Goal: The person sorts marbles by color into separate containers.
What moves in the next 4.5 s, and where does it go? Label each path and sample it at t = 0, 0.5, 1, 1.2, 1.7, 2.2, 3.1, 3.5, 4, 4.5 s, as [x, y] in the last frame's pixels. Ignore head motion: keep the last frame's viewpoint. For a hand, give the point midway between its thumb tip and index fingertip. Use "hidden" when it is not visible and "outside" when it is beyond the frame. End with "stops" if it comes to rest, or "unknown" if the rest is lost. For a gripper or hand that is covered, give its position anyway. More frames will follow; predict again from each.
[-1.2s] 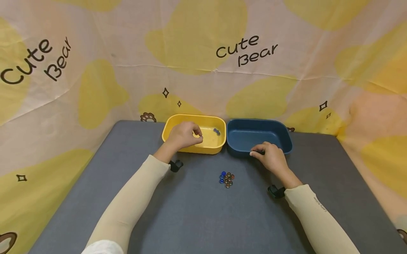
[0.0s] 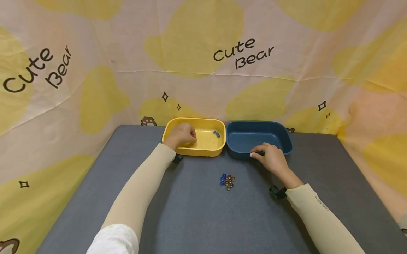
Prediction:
blue glass marble: [196, 140] [195, 140] [212, 132] stops
left hand: [192, 140] [192, 140] [195, 135] [194, 134] [195, 136] [195, 139] [204, 156] [211, 164] [217, 178] [219, 184]

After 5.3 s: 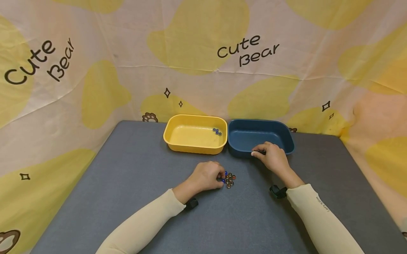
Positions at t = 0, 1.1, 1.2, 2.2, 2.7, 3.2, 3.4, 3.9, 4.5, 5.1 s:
blue glass marble: [223, 181] [221, 174] [220, 173] [208, 154] [200, 143] [198, 138] [199, 137] [195, 138] [196, 140] [198, 141]
left hand: [220, 182] [218, 176] [217, 175] [204, 155] [197, 143] [196, 139] [196, 139] [192, 139] [192, 140] [193, 136]

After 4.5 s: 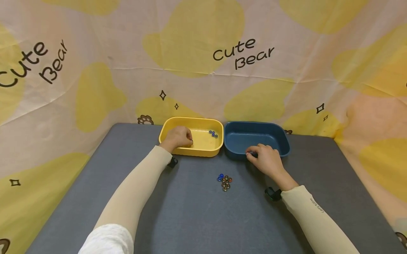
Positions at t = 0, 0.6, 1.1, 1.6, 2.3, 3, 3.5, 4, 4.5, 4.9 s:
left hand: [189, 143] [190, 139] [189, 139] [190, 142] [199, 151] [214, 167] [216, 177] [216, 180] stops

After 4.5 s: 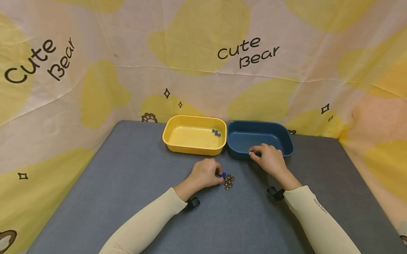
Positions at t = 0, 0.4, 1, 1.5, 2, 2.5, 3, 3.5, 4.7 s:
blue glass marble: [222, 176] [222, 176] [221, 170] [215, 157] [205, 145] [197, 137] [195, 136] [193, 138] [194, 144]
left hand: [219, 179] [219, 179] [218, 171] [213, 159] [202, 145] [194, 139] [192, 138] [188, 139] [188, 134]

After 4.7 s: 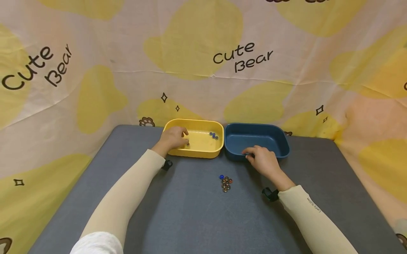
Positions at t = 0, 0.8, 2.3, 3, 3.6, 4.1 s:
left hand: [186, 138] [187, 140] [213, 167] [220, 176] stops

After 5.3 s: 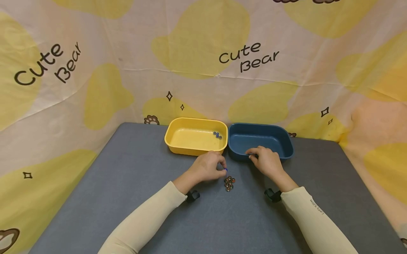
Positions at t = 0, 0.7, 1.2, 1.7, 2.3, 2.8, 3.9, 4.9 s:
bright blue glass marble: [226, 169] [218, 157] [210, 145] [202, 139] [200, 138] [201, 138] [208, 133] [208, 133]
left hand: [223, 172] [216, 158] [207, 146] [198, 140] [196, 140] [197, 139] [190, 138] [194, 147]
right hand: [245, 156] [245, 156] [246, 156] [245, 155] [246, 155] [246, 155] [244, 155] [238, 172]

